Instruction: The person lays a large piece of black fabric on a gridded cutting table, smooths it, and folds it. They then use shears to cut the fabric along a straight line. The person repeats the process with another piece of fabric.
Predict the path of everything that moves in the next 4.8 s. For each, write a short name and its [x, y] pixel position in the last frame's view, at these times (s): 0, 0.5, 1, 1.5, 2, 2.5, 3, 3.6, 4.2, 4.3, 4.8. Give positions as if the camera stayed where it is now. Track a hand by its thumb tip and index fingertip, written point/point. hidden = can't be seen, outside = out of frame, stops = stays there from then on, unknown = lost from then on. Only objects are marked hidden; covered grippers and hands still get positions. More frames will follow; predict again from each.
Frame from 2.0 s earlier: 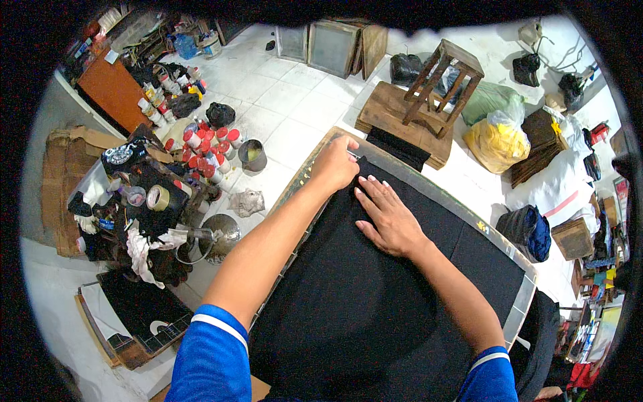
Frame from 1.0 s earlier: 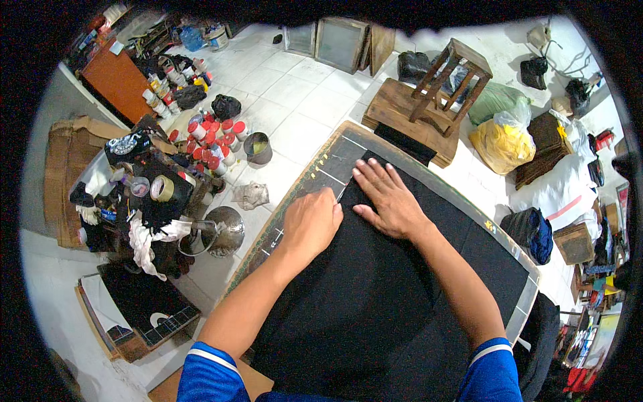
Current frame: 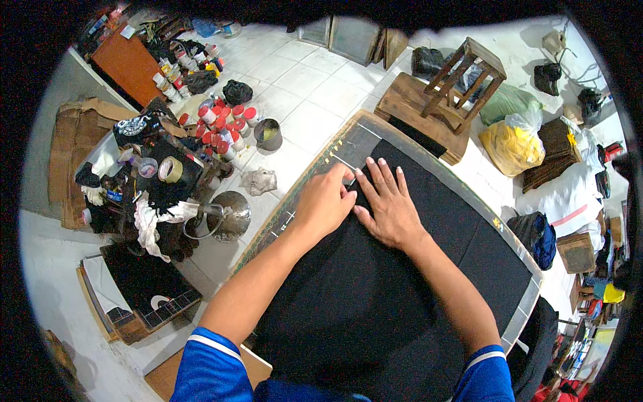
black fabric piece: [392, 281] [392, 288] [387, 293] [372, 305] [364, 308] [375, 307] [378, 296] [372, 295] [412, 307] [415, 309] [439, 317]
left hand: [351, 196]/[347, 178] [334, 212]/[331, 195] [317, 250]/[311, 232] [293, 285]/[287, 272] [269, 312]/[262, 299] [347, 290]/[345, 273] [361, 287]/[363, 272] [327, 336]/[318, 312] [331, 345]/[333, 325] [363, 346]/[372, 332] [454, 322]/[470, 312]
right hand: [356, 208]/[360, 171] [343, 225]/[349, 185] [332, 255]/[329, 215] [326, 280]/[323, 236] [288, 338]/[278, 299] [368, 257]/[358, 240] [372, 260]/[370, 244] [350, 337]/[322, 307] [354, 366]/[359, 346] [399, 356]/[418, 338] [448, 379]/[458, 380]

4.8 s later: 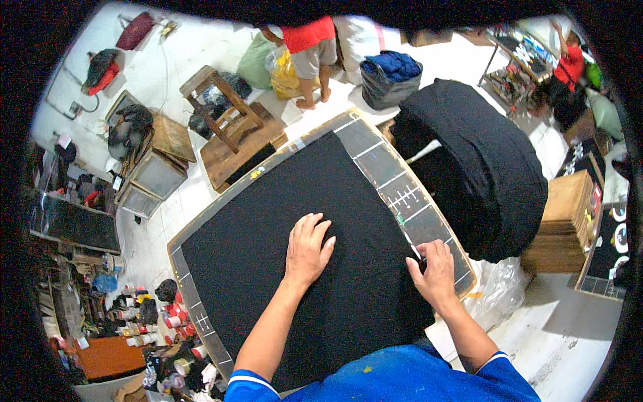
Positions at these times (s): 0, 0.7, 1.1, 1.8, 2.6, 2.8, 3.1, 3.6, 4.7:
black fabric piece: [306, 261] [312, 258] [323, 259] [320, 274] [308, 261] [308, 257] [303, 256] [303, 249] [302, 249]
left hand: [333, 242]/[328, 223] [374, 229]/[375, 196] [393, 280]/[404, 247] [331, 307]/[331, 281] [333, 270]/[333, 248] [333, 247]/[332, 224] [332, 244]/[332, 221] [326, 230]/[329, 212] [320, 234]/[318, 214]
right hand: [407, 263]/[416, 252] [388, 209]/[391, 199] [416, 278]/[421, 271] [377, 287]/[385, 256] [350, 274]/[352, 239] [353, 257]/[348, 232] [354, 253]/[353, 239] [347, 242]/[352, 235] [340, 248]/[333, 223]

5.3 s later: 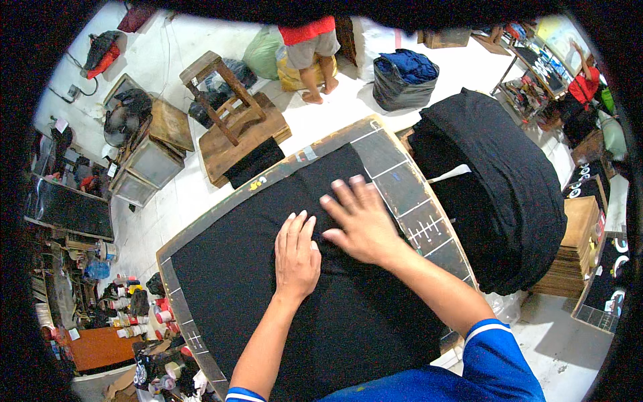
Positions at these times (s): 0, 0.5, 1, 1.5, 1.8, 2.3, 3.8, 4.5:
black fabric piece: [306, 276] [313, 270] [310, 267] [303, 273] [298, 277] [304, 277] [301, 289] [297, 306]
left hand: [313, 243]/[312, 217] [324, 210]/[325, 184] [326, 210]/[330, 183] [309, 215]/[286, 185] [293, 246]/[272, 217] [326, 282]/[314, 247] [340, 368]/[338, 353] [334, 394]/[339, 388]
right hand: [329, 234]/[331, 196] [364, 162]/[358, 138] [349, 197]/[341, 168] [334, 210]/[321, 177] [317, 227]/[305, 191] [350, 257]/[358, 214] [368, 353]/[360, 333] [382, 376]/[388, 371]

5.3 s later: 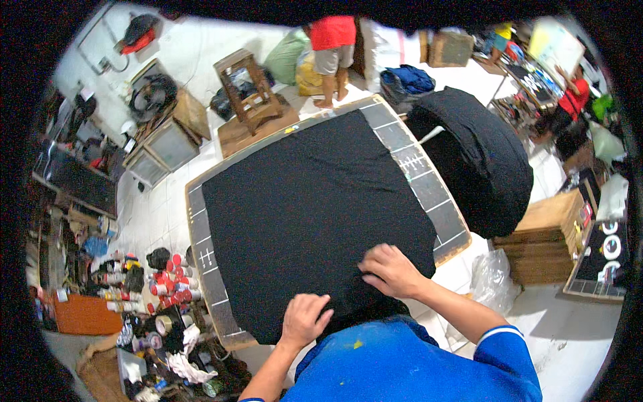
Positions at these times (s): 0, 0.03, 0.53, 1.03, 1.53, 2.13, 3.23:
black fabric piece: [313, 219] [314, 218] [320, 215] [316, 208] [312, 206] [305, 213] [288, 217]
left hand: [331, 316]/[331, 300] [329, 307]/[327, 290] [337, 280]/[331, 253] [336, 265]/[328, 238] unknown
right hand: [369, 289]/[370, 277] [362, 278]/[360, 259] [374, 227]/[388, 195] [350, 215]/[361, 178] [338, 179]/[344, 150] [338, 139]/[342, 117] [299, 171]/[278, 168]

